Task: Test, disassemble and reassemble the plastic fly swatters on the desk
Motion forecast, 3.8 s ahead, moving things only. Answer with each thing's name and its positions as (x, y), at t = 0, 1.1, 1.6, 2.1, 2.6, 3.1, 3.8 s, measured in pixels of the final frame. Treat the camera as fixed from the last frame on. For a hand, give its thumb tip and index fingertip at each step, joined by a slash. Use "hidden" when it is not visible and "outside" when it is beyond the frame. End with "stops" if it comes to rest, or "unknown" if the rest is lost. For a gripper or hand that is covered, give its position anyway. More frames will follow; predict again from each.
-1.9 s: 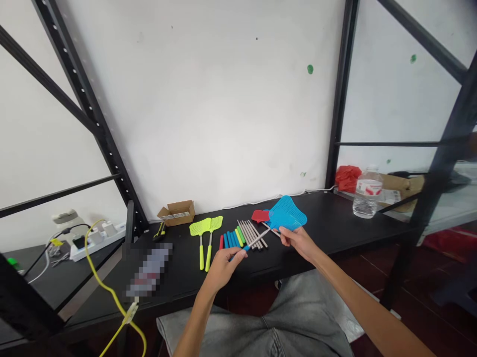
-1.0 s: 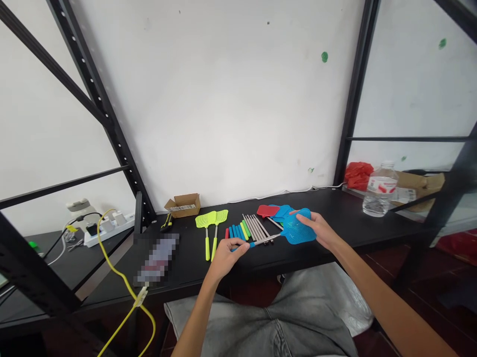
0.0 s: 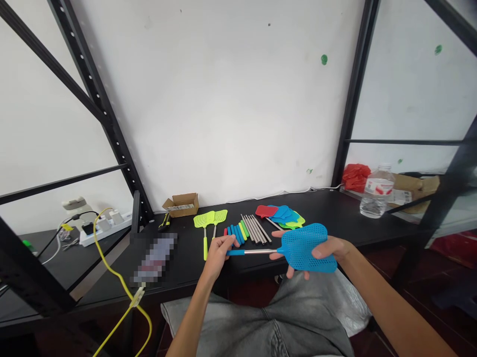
blue fly swatter: (280, 251) (271, 251) (269, 233) (269, 230) (269, 230) (266, 221) (264, 213)
left hand: (235, 235)/(237, 249) (233, 234)/(234, 251) (239, 237)/(231, 249) (241, 238)/(236, 248) (246, 243)/(240, 247) (242, 238)/(237, 246) (236, 234)/(238, 244)
right hand: (317, 257)/(277, 239) (294, 263)/(267, 244) (281, 227)/(269, 224) (283, 221)/(282, 223) (285, 221)/(289, 210) (294, 216)/(292, 211) (291, 219)/(290, 211)

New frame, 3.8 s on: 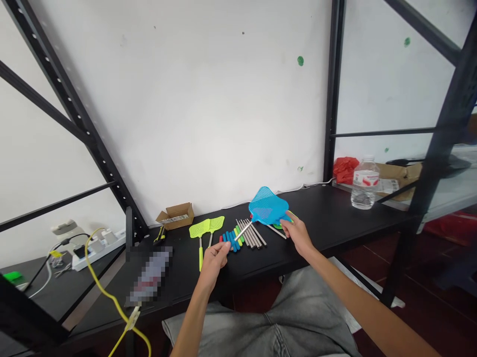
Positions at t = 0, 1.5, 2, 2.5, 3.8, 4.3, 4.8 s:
blue fly swatter: (254, 218) (261, 238) (261, 240) (262, 238) (196, 232) (195, 237) (194, 242)
left hand: (228, 243)/(231, 252) (244, 255)/(238, 268) (245, 256)/(239, 269) (245, 255)/(245, 255) (192, 248)/(199, 241) (203, 251)/(203, 245) (209, 251)/(202, 247)
right hand: (282, 220)/(282, 213) (281, 219)/(280, 215) (278, 222)/(280, 216) (280, 220)/(279, 215) (280, 220)/(277, 222) stops

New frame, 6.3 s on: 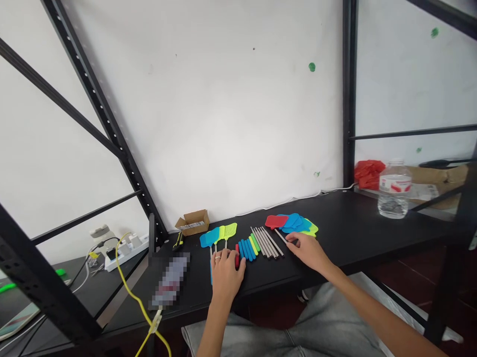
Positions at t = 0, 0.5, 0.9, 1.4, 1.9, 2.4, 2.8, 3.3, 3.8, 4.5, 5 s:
metal rod: (284, 239) (280, 240) (312, 223) (308, 229) (305, 231) (304, 232) (303, 232) (305, 231) (301, 234) (291, 238) (285, 239)
red handle grip: (237, 255) (237, 255) (237, 255) (237, 255) (237, 255) (237, 255) (237, 254) (238, 253) (249, 253) stops
left hand: (241, 257)/(239, 257) (240, 257)/(240, 256) (240, 257)/(240, 255) (248, 264)/(247, 270) (247, 263)/(246, 269) (238, 258)/(234, 259) (237, 260)/(234, 262) (237, 258)/(233, 267) (238, 258)/(240, 258) stops
right hand: (290, 243)/(286, 241) (291, 246)/(290, 250) (297, 228)/(297, 230) (295, 233)/(293, 232) (293, 235)/(289, 235) (292, 236)/(289, 237) (292, 236)/(289, 237) (293, 235)/(295, 237) (298, 232)/(297, 234) (299, 228)/(294, 234) (294, 234)/(293, 235)

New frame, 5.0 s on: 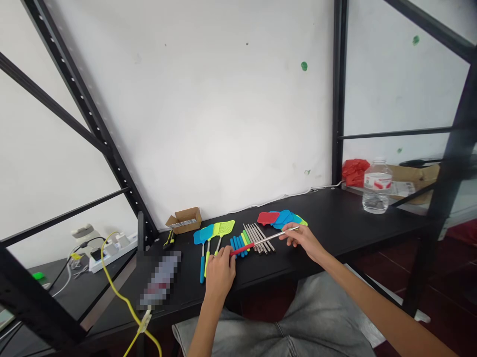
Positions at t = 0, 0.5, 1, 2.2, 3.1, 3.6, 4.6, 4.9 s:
metal rod: (277, 235) (277, 234) (277, 234) (275, 239) (273, 233) (272, 236) (268, 246) (265, 251)
red handle grip: (244, 249) (244, 248) (244, 248) (243, 253) (243, 249) (242, 250) (242, 259) (237, 265)
left hand: (232, 255)/(234, 255) (232, 254)/(235, 253) (232, 254)/(234, 253) (232, 255)/(235, 250) (233, 255)/(236, 251) (232, 256)/(236, 252) (234, 257)/(238, 255) (246, 262)/(245, 260)
right hand: (285, 230)/(284, 231) (286, 229)/(285, 230) (286, 229)/(284, 230) (286, 230)/(281, 233) (290, 225)/(284, 227) (287, 224)/(284, 229) (282, 231)/(285, 244) (280, 241)/(279, 246)

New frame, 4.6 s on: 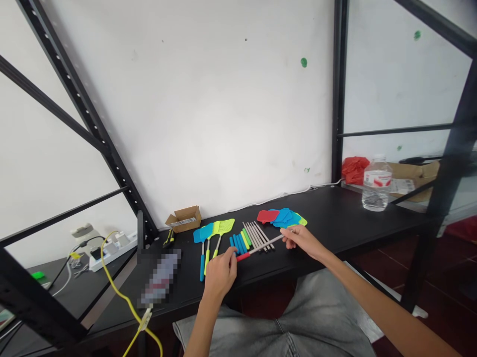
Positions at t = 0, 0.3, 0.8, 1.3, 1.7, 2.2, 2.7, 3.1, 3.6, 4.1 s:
metal rod: (268, 244) (265, 249) (262, 246) (250, 231) (237, 225) (236, 226) (244, 233) (254, 238) stops
red handle grip: (241, 257) (237, 264) (234, 262) (222, 257) (215, 255) (216, 255) (220, 259) (227, 260) stops
red swatter head: (268, 215) (268, 215) (268, 215) (268, 215) (264, 218) (264, 215) (281, 223) (289, 223) stops
left hand: (233, 255)/(238, 253) (245, 260)/(244, 258) (243, 256)/(245, 259) (233, 250)/(235, 253) (224, 248)/(227, 249) (222, 249)/(226, 251) (227, 252)/(231, 254) (234, 253)/(237, 255) stops
right hand: (282, 229)/(284, 242) (280, 239)/(279, 244) (280, 233)/(276, 235) (283, 226)/(281, 225) (271, 216)/(270, 211) (262, 217)/(267, 204) (285, 219)/(287, 223) (293, 220)/(292, 222) stops

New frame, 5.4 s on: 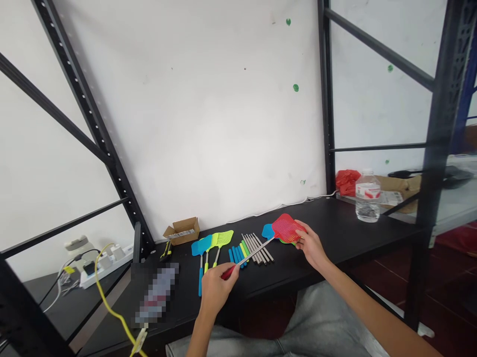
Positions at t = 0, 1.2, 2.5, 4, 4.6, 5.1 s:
metal rod: (256, 251) (261, 254) (258, 263) (256, 263) (248, 266) (247, 267)
red handle grip: (228, 273) (236, 277) (211, 282) (208, 280) (202, 285) (204, 283)
red swatter head: (287, 228) (294, 230) (295, 247) (294, 250) (286, 253) (284, 254)
right hand: (296, 230)/(295, 221) (304, 235)/(298, 217) (297, 243)/(289, 244) (293, 252)/(283, 247) (285, 257)/(273, 255) (281, 258)/(272, 258)

